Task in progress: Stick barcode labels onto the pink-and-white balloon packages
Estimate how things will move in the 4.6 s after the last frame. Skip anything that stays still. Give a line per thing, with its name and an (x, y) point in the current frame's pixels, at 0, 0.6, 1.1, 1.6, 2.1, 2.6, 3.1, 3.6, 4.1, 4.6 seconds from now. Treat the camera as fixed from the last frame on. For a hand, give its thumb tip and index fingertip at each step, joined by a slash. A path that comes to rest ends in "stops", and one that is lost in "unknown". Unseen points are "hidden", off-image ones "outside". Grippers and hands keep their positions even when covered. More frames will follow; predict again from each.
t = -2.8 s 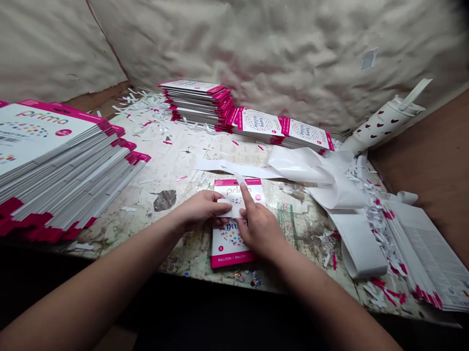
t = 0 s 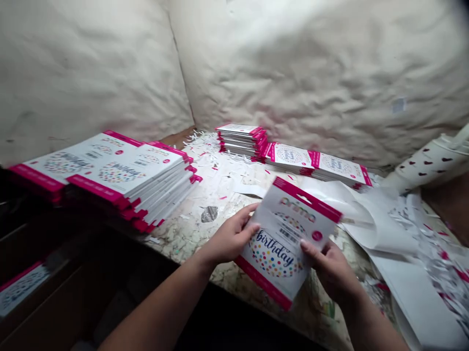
bundle of pink-and-white balloon packages: (287, 242) (117, 136) (128, 145) stops
white paper band: (289, 231) (123, 129) (109, 142) hidden hidden hidden hidden hidden hidden hidden
white paper band: hidden (270, 194) (262, 191) (264, 191) (263, 192) (262, 193) (268, 191) (263, 235) stops
white barcode label: (289, 234) (180, 182) (104, 147) (104, 147) hidden hidden hidden hidden hidden hidden
left hand: (260, 225)/(260, 202) (129, 152)/(133, 135) (189, 181)/(191, 164) (243, 183)/(244, 183) (255, 187)/(256, 189) (255, 188)/(255, 189) (254, 189)/(258, 191) (230, 234)/(243, 225) stops
right hand: (299, 239)/(293, 229) (268, 220)/(261, 216) (257, 195)/(255, 193) (259, 194)/(256, 194) (262, 191)/(259, 193) (264, 193)/(262, 193) (281, 203)/(271, 191) (285, 163)/(284, 150) (286, 159)/(283, 151) (286, 158)/(282, 151)

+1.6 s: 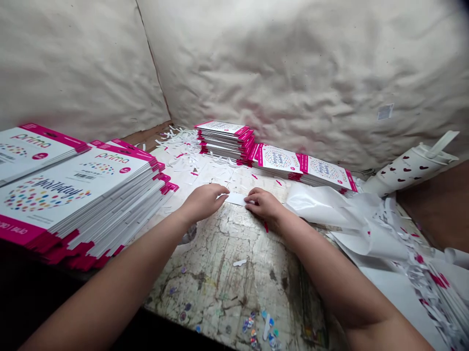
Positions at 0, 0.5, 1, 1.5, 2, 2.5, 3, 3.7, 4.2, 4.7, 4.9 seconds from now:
bundle of pink-and-white balloon packages: hidden hidden hidden hidden (275, 156) (272, 152) (271, 152) (260, 264) outside (341, 305) (343, 299)
white paper band: (253, 202) (251, 201) (250, 203) (257, 203) (251, 254) stops
left hand: (228, 196)/(230, 194) (243, 198)/(243, 199) (242, 198)/(242, 199) (241, 204)/(246, 205) (213, 259)/(228, 245) (212, 262)/(229, 245) (212, 261)/(229, 244) (222, 234)/(241, 231) outside/(307, 265) (328, 333)/(321, 311) (323, 321)/(320, 296)
right hand: (247, 205)/(243, 204) (250, 201)/(247, 204) (252, 203)/(250, 203) (272, 218)/(260, 203) (275, 169)/(273, 154) (275, 164)/(272, 155) (275, 163)/(271, 155) (300, 263)/(283, 265) outside/(431, 325) (359, 345)/(362, 311) (350, 328)/(349, 316)

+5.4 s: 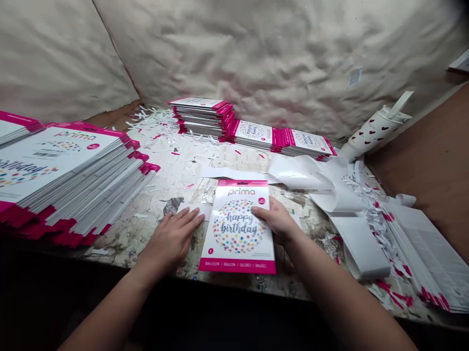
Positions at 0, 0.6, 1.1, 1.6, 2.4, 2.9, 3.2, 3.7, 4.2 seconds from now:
long barcode label backing strip: (333, 190) (337, 188) (332, 180) (328, 178) (336, 183) stops
white paper band: (205, 212) (291, 215) (291, 215) (291, 215) (244, 216) (246, 207) (243, 207) (246, 209) (245, 214)
white barcode label: hidden hidden (358, 181) (359, 183) (277, 187) (273, 167) (245, 187) (248, 202) (249, 207)
left hand: (190, 234)/(205, 217) (274, 208)/(276, 199) (357, 165)/(354, 174) (346, 168)/(353, 170) (201, 222)/(198, 211) (219, 204)/(214, 207) (244, 209)/(238, 212) (247, 216)/(245, 219) (239, 218)/(242, 208)
right hand: (250, 209)/(250, 200) (361, 197)/(364, 196) (357, 182)/(366, 173) (360, 184)/(365, 173) (281, 223)/(276, 192) (278, 209)/(281, 180) (250, 228)/(251, 193) (254, 238)/(251, 201) (253, 238)/(254, 206)

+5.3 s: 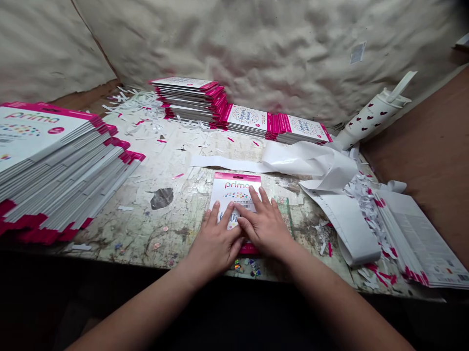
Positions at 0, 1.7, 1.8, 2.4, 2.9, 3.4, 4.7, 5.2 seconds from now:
bundle of pink-and-white balloon packages: hidden hidden hidden (181, 72) (181, 72) (169, 76) (200, 223) (295, 217)
white paper band: (233, 164) (229, 161) (227, 159) (219, 158) (234, 190) (224, 189) hidden (211, 187)
left hand: (241, 240)/(246, 223) (112, 144)/(86, 111) (166, 157)/(159, 141) (206, 162)/(205, 169) (227, 215)/(232, 198) (230, 215)/(229, 201) (211, 195)/(232, 183) (273, 251)/(247, 184)
right hand: (242, 218)/(239, 202) (225, 171)/(224, 160) (218, 169)/(217, 156) (231, 167)/(228, 168) (259, 195)/(263, 194) (186, 101)/(182, 83) (270, 202)/(249, 193) (295, 241)/(311, 209)

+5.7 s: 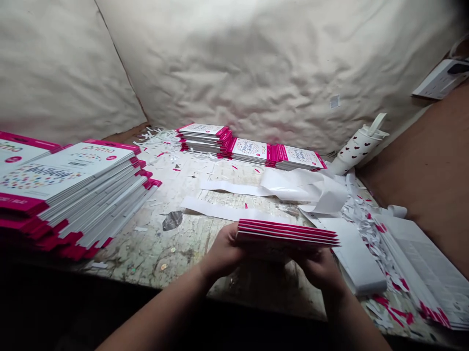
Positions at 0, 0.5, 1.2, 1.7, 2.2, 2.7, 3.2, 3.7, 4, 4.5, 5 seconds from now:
bundle of pink-and-white balloon packages: (287, 236) (285, 234) (245, 232) stops
long barcode label backing strip: (324, 195) (324, 195) (326, 197) (319, 186) (317, 180) (327, 187) (320, 176) (320, 188) stops
white paper band: (231, 213) (234, 223) (281, 220) (281, 220) (281, 220) (281, 220) (281, 220) (242, 223) (245, 220) stops
white barcode label: hidden hidden hidden hidden (325, 186) (329, 193) (333, 190) (277, 197) (289, 179) (241, 202) (247, 211)
left hand: (263, 248)/(266, 230) (222, 244)/(220, 221) (202, 223)/(209, 208) (327, 184)/(321, 183) (330, 174)/(328, 178) (338, 177)/(336, 182) (311, 158)/(306, 167) (205, 227)/(198, 222) (212, 214)/(203, 222) (243, 220)/(237, 222) (243, 223)/(241, 225)
right hand: (290, 254)/(288, 244) (295, 219)/(289, 208) (326, 205)/(329, 200) (338, 181)/(339, 175) (331, 189)/(334, 183) (342, 193)/(342, 190) (328, 217)/(346, 193) (288, 230)/(282, 196) (290, 215)/(293, 188) (251, 236)/(250, 205) (257, 242)/(251, 213)

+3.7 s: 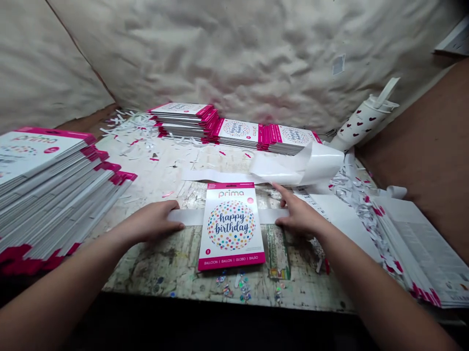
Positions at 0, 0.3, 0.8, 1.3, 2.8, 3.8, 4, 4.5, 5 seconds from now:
bundle of pink-and-white balloon packages: (232, 225) (232, 225) (232, 225) (232, 225) (232, 225) (231, 221) (243, 214) (101, 197) hidden
white paper band: (229, 216) (232, 214) (229, 215) (233, 213) (234, 215) (235, 212) (246, 213) hidden hidden
white barcode label: (268, 185) (281, 165) (226, 195) (234, 204) (238, 214) (239, 214) (242, 210) hidden hidden
left hand: (186, 224)/(180, 218) (192, 211)/(183, 220) (228, 215)/(222, 218) (230, 217)/(226, 220) (240, 248)/(241, 224) (210, 222)/(210, 200) (239, 233)/(223, 191) unknown
right hand: (280, 220)/(274, 184) (282, 206)/(285, 175) (239, 231)/(235, 198) (246, 237)/(238, 207) (241, 213)/(250, 215) (260, 228)/(258, 214) (256, 213)/(256, 197) (237, 201)/(233, 197) (209, 181)/(208, 183)

